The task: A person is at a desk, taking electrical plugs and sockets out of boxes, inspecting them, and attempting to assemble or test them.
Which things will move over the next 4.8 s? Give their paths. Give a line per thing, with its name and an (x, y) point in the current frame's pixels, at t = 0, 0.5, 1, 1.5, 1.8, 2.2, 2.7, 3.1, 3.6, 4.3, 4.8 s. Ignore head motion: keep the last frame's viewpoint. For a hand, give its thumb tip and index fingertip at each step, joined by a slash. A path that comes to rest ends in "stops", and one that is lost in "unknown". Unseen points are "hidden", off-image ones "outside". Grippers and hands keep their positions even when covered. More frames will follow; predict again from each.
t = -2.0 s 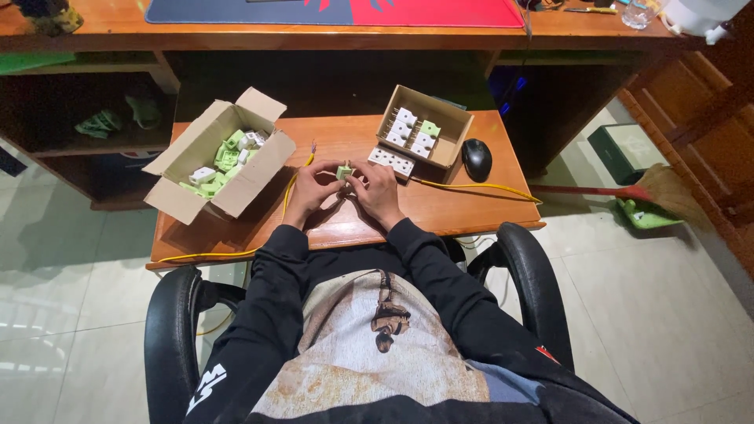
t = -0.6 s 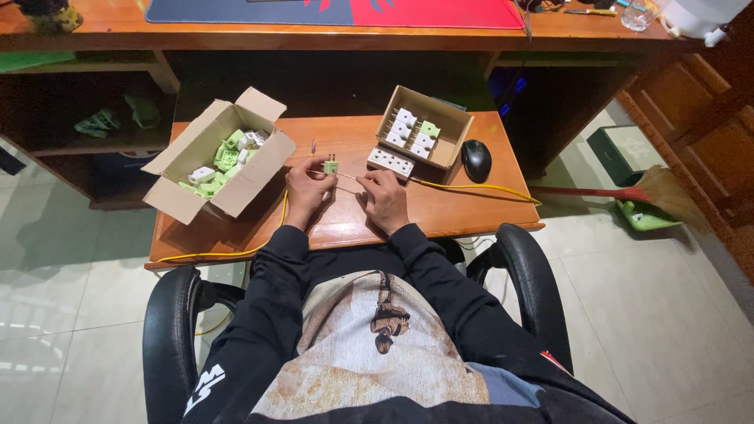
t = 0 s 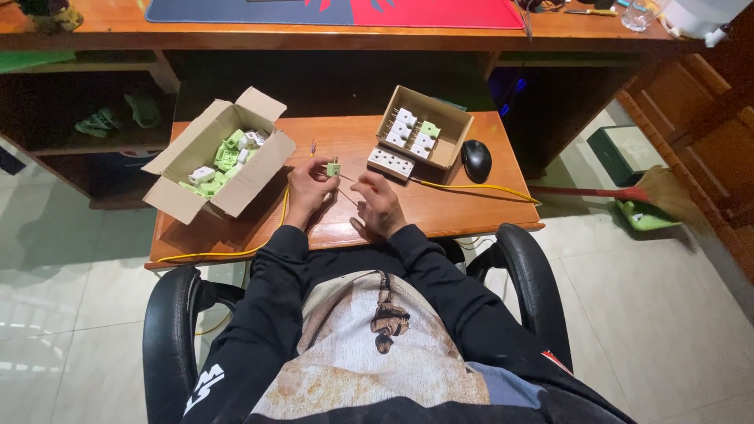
right hand: (354, 207)/(352, 187) (361, 187)/(356, 174) (361, 182)/(363, 176) (359, 182)/(365, 176) (361, 183)/(364, 176) (363, 181)/(366, 171) stops

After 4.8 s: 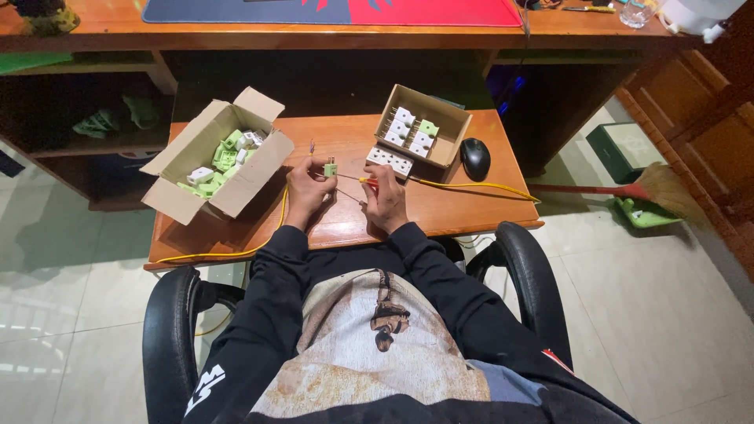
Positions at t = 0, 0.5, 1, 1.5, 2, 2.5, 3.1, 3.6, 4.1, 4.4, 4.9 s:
right hand: (358, 182)/(363, 167) (361, 181)/(363, 169) (360, 180)/(367, 176) (358, 181)/(372, 178) (358, 181)/(373, 179) (356, 180)/(371, 179) (357, 182)/(365, 175) (355, 181)/(368, 177) (354, 181)/(367, 177) (353, 182)/(362, 176) (353, 181)/(368, 180)

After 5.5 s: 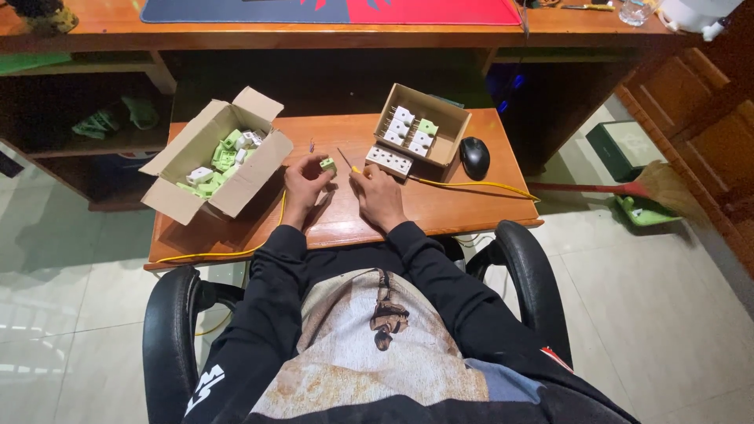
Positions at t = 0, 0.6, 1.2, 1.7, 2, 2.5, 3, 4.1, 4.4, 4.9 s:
green two-pin plug: (328, 165) (349, 180) (425, 138) (418, 144) stops
left hand: (341, 174)/(332, 155) (348, 184)/(343, 158) (337, 168)/(332, 153) (337, 169)/(333, 152) (337, 170)/(333, 153) (335, 171)/(332, 153) (337, 170)/(335, 154) (244, 168)/(242, 154) (231, 172)/(243, 161) (219, 177)/(235, 162)
right hand: (354, 181)/(350, 175) (351, 188)/(350, 171) (432, 145)/(434, 138) (429, 146)/(429, 147) (423, 146)/(424, 146) (469, 196)/(475, 187) (474, 323)/(480, 318) (503, 409)/(502, 400) (467, 314)/(490, 323) (344, 192)/(344, 176)

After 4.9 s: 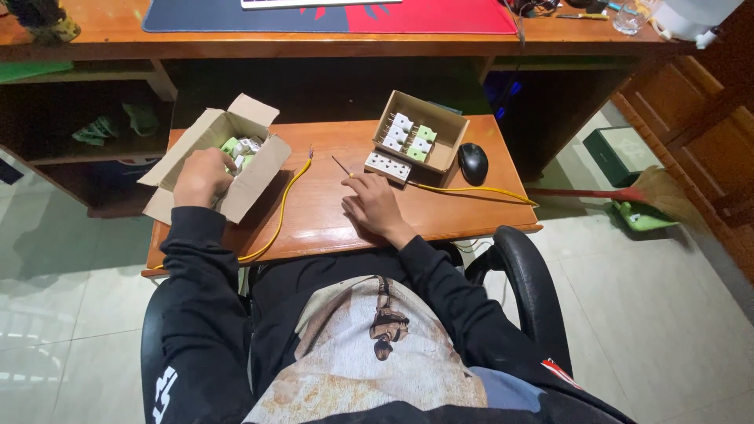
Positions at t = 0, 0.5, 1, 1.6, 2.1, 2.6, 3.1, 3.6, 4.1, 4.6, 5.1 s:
red and yellow screwdriver: (349, 173) (349, 173) (351, 175) (361, 178) stops
green two-pin plug: hidden (257, 137) (316, 133) (327, 168) (325, 176) (329, 180) (328, 177) (330, 178) (331, 180) (231, 141) hidden
left hand: (219, 183)/(235, 168) (270, 153)/(263, 124) (327, 147)/(312, 116) (335, 176)/(323, 154) (331, 184)/(322, 164) (335, 189)/(328, 169) (334, 186)/(325, 167) (336, 187)/(328, 167) (336, 188)/(330, 167) (224, 148)/(226, 138) (238, 143)/(236, 144)
right hand: (343, 197)/(343, 182) (343, 201)/(343, 181) (345, 202)/(343, 182) (370, 178)/(369, 177) (370, 181)/(365, 181) (367, 180)/(361, 180) (367, 184)/(361, 174) (364, 184)/(363, 187) (364, 185)/(362, 177) stops

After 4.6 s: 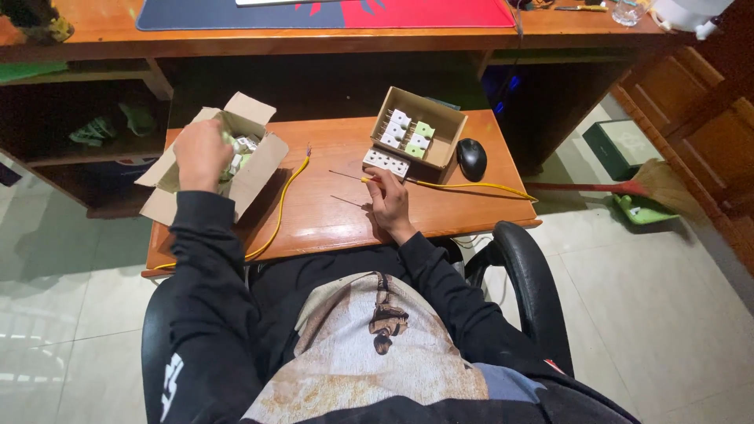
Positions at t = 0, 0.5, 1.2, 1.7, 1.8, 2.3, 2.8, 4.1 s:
white two-pin plug: hidden hidden (306, 144) (327, 155) (327, 155) (332, 152) (327, 157) (337, 169)
left hand: (221, 146)/(223, 135) (235, 140)/(233, 142) (308, 153)/(296, 147) (327, 161)/(322, 155) (328, 160)/(324, 154) (333, 161)/(329, 156) (316, 155)/(323, 155) (343, 177)/(334, 172)

